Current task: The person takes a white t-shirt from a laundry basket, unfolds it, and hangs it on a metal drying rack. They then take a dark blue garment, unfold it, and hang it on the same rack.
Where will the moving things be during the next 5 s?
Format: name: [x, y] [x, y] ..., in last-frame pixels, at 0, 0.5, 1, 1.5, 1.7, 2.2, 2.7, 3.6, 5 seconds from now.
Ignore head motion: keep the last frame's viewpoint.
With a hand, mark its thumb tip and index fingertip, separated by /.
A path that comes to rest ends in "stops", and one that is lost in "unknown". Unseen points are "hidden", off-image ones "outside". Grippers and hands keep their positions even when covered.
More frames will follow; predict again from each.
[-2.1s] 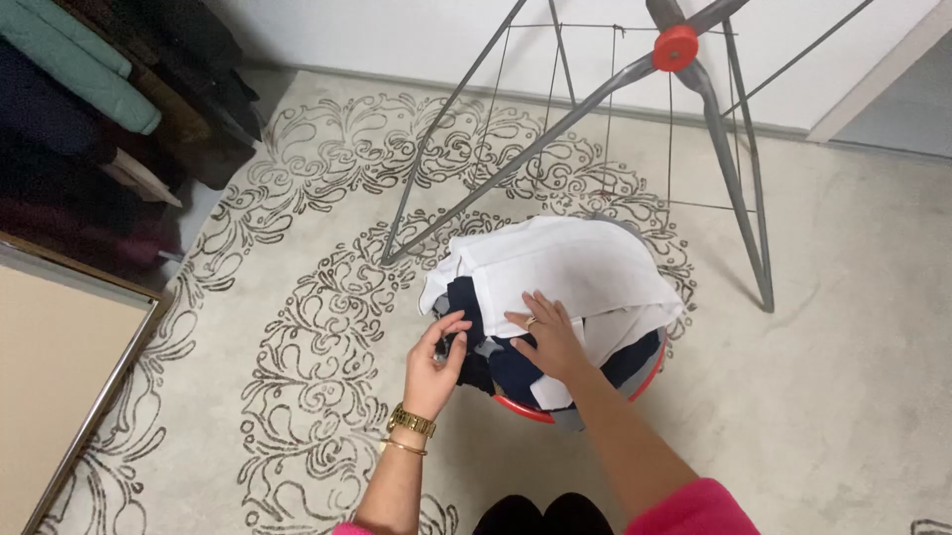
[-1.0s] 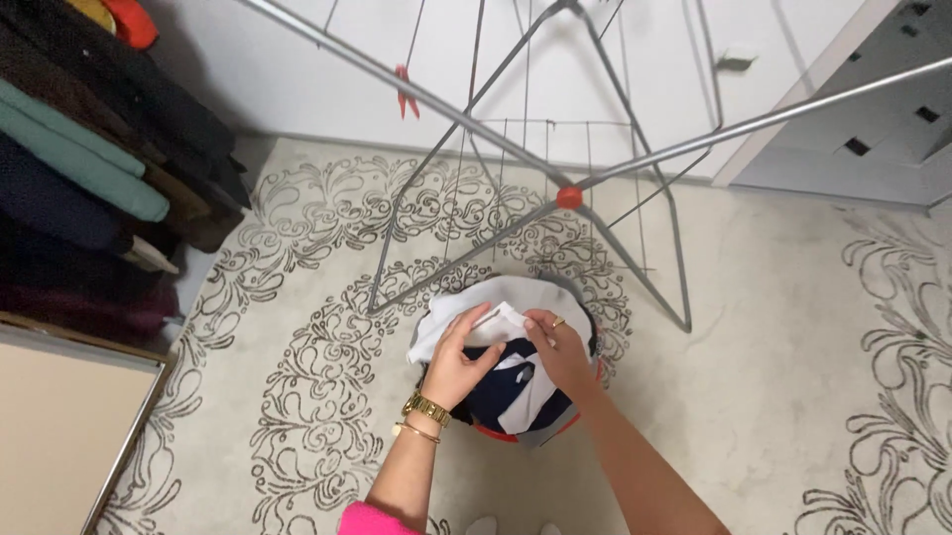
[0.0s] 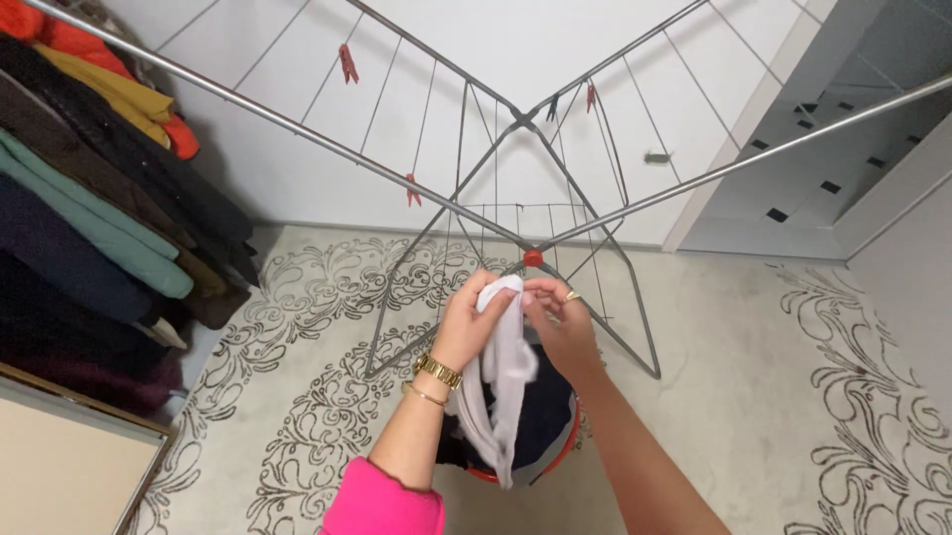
white t-shirt: [498, 369] [493, 343] [501, 309] [511, 351] [501, 345] [461, 343] [422, 340] stops
left hand: [513, 291]/[505, 291] [508, 218]/[499, 213] [438, 210]/[432, 213] [511, 292]/[482, 227] [512, 276]/[499, 257] [451, 239]/[445, 240] [376, 207]/[370, 211] [316, 231]/[311, 234] [402, 241]/[391, 264]
right hand: [523, 299]/[523, 284] [521, 321]/[530, 324] [566, 270]/[565, 260] [506, 240]/[506, 227] [494, 249]/[492, 238] [470, 313]/[471, 314] [460, 311]/[453, 300] [437, 240]/[433, 229] [491, 274]/[501, 269]

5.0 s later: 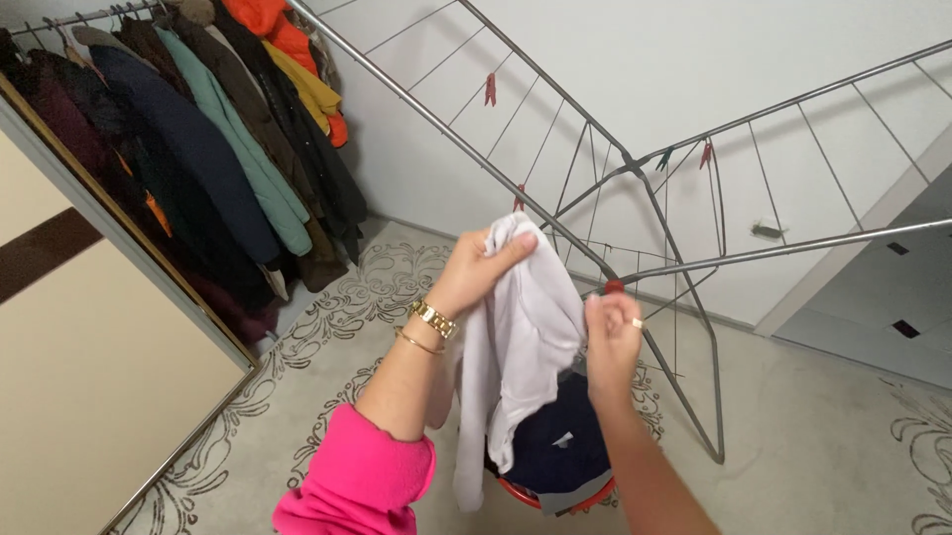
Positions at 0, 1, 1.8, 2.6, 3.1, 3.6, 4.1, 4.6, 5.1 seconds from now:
white t-shirt: [513, 339] [472, 324] [481, 379] [527, 365] [534, 366] [521, 336] [485, 314] [471, 332] [512, 348]
left hand: [532, 247]/[516, 264] [403, 193]/[405, 214] [401, 308]/[398, 314] [550, 244]/[538, 263] [571, 240]/[552, 266] [523, 173]/[518, 198] [424, 96]/[415, 144] [359, 114]/[369, 148] [409, 202]/[410, 210]
right hand: [596, 298]/[604, 296] [553, 290]/[551, 283] [517, 261]/[513, 253] [550, 252]/[545, 243] [578, 246]/[574, 254] [576, 308]/[579, 325] [576, 385]/[582, 357] [589, 330]/[580, 322] [678, 259]/[675, 259]

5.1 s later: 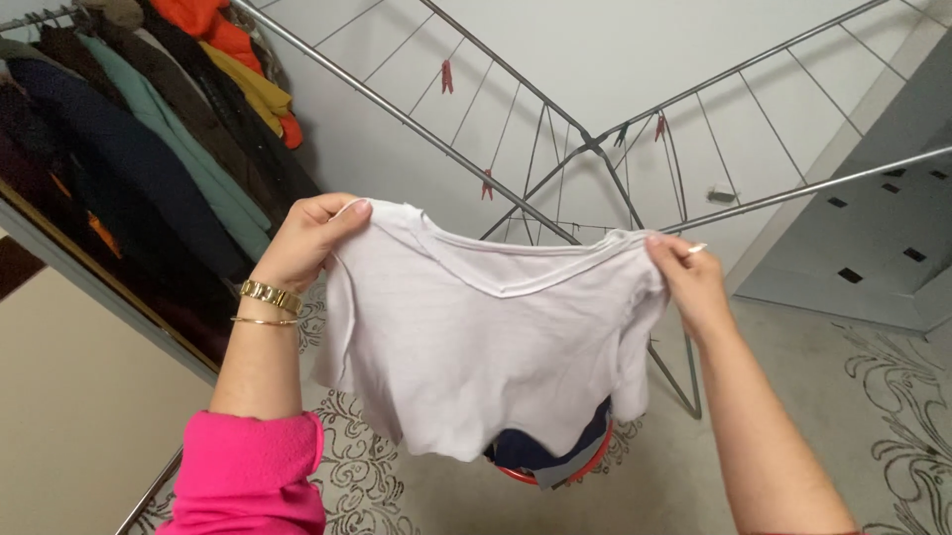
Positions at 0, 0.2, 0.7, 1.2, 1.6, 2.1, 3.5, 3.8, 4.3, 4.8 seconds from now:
white t-shirt: [488, 342] [513, 334] [548, 362] [585, 390] [646, 410] [725, 429] outside outside [786, 456] [663, 371]
left hand: [370, 205]/[372, 213] [380, 215]/[384, 224] [429, 251]/[424, 264] [476, 275]/[457, 283] [540, 277]/[528, 283] [618, 272]/[626, 274] [732, 351]/[737, 356] [736, 334]/[741, 332] [688, 281]/[698, 278] [605, 219]/[614, 219]
right hand: [644, 238]/[641, 239] [683, 222]/[676, 224] [700, 309]/[699, 293] [771, 343]/[780, 364] [880, 403]/[865, 405] outside outside outside outside [863, 317]/[860, 312]

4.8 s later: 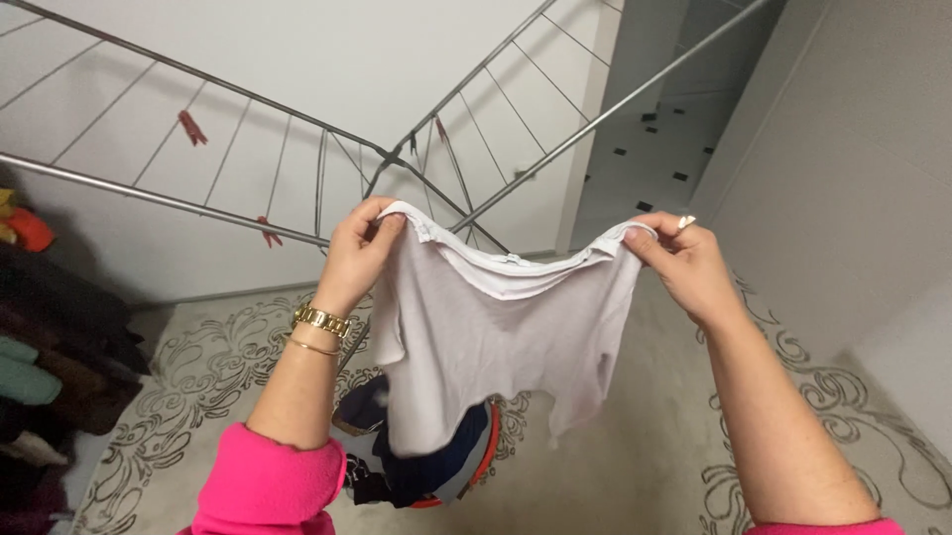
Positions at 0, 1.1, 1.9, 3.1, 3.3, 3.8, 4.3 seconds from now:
white t-shirt: [498, 334] [421, 289] [381, 207] [362, 133] [357, 138] [344, 122] [291, 142]
left hand: [399, 215]/[408, 213] [343, 154]/[354, 155] [336, 96]/[333, 83] outside outside outside [112, 6]/[85, 14]
right hand: [622, 230]/[620, 226] [439, 160]/[433, 155] [359, 89]/[353, 88] [403, 232]/[430, 174] [364, 256]/[412, 173] [331, 192]/[363, 156] [331, 189]/[340, 180]

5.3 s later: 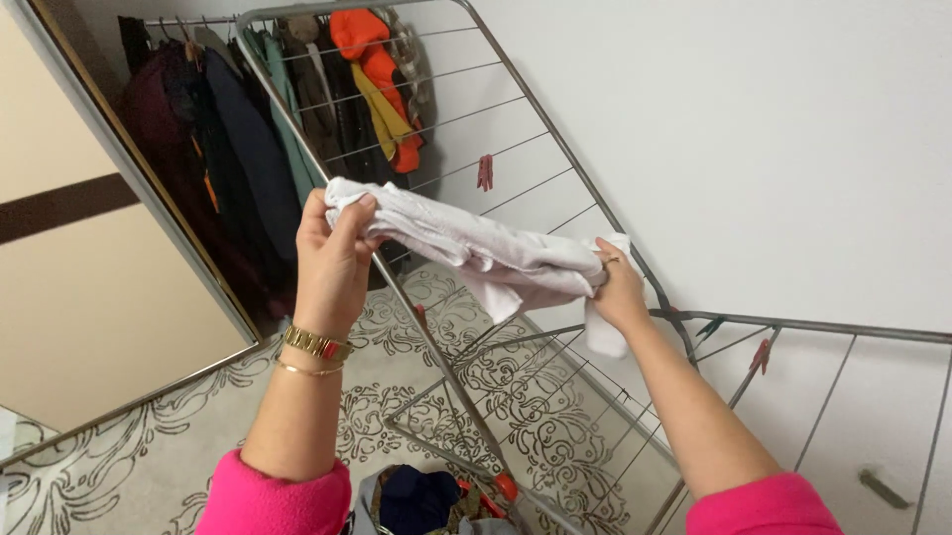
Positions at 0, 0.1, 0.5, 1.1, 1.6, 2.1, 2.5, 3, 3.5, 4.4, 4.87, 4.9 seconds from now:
white t-shirt: [498, 265] [502, 267] [489, 303] [479, 359] [469, 399] [486, 400] [482, 401] [506, 381] [522, 370] [528, 359] [522, 335] [524, 334]
left hand: [373, 194]/[355, 198] [382, 205]/[362, 212] [399, 260]/[383, 269] [413, 304]/[402, 308] [473, 347]/[462, 346] [487, 358]/[481, 344] [492, 365]/[483, 341] [465, 364]/[478, 334] [448, 354]/[461, 342] [443, 375]/[445, 355] [439, 340]/[441, 324] [440, 338]/[439, 322]
right hand: [587, 289]/[587, 257] [582, 290]/[580, 259] [573, 315]/[557, 299] [547, 381]/[539, 361] [527, 323]/[519, 311] [488, 346]/[468, 316] [509, 347]/[503, 337] [574, 277]/[563, 267] [627, 257]/[615, 244] [655, 243]/[652, 241] [650, 233]/[642, 222] [652, 233]/[641, 222]

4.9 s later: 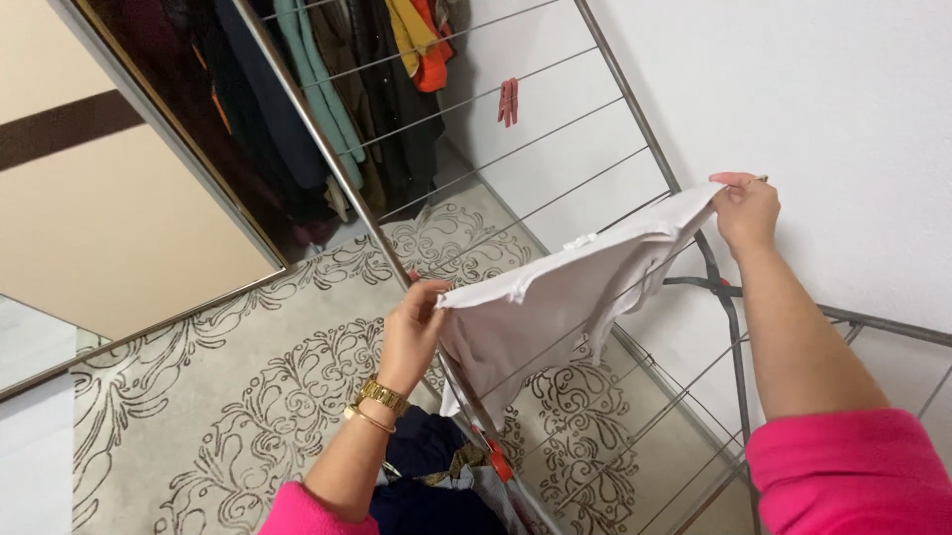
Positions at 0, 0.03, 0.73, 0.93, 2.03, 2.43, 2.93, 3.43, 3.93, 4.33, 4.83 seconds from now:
white t-shirt: [547, 305] [549, 304] [567, 304] [576, 306] [687, 338] [679, 357] [641, 357] [597, 345] [588, 355] [575, 361] [576, 367]
left hand: [448, 311]/[450, 294] [449, 309]/[449, 292] [468, 301]/[475, 287] [489, 298]/[495, 287] [620, 437]/[636, 431] [641, 459]/[633, 448] [598, 446]/[589, 435] [529, 428]/[533, 431] [435, 412]/[439, 408] [400, 426]/[404, 421] [376, 443]/[381, 439]
right hand: [722, 193]/[714, 179] [725, 193]/[713, 179] [742, 153]/[748, 147] [758, 154]/[763, 147] [887, 261]/[888, 247] [864, 325]/[854, 317] [766, 317]/[756, 308] [664, 323]/[664, 326] [528, 371]/[526, 368] [467, 389]/[479, 385] [464, 393]/[476, 401]

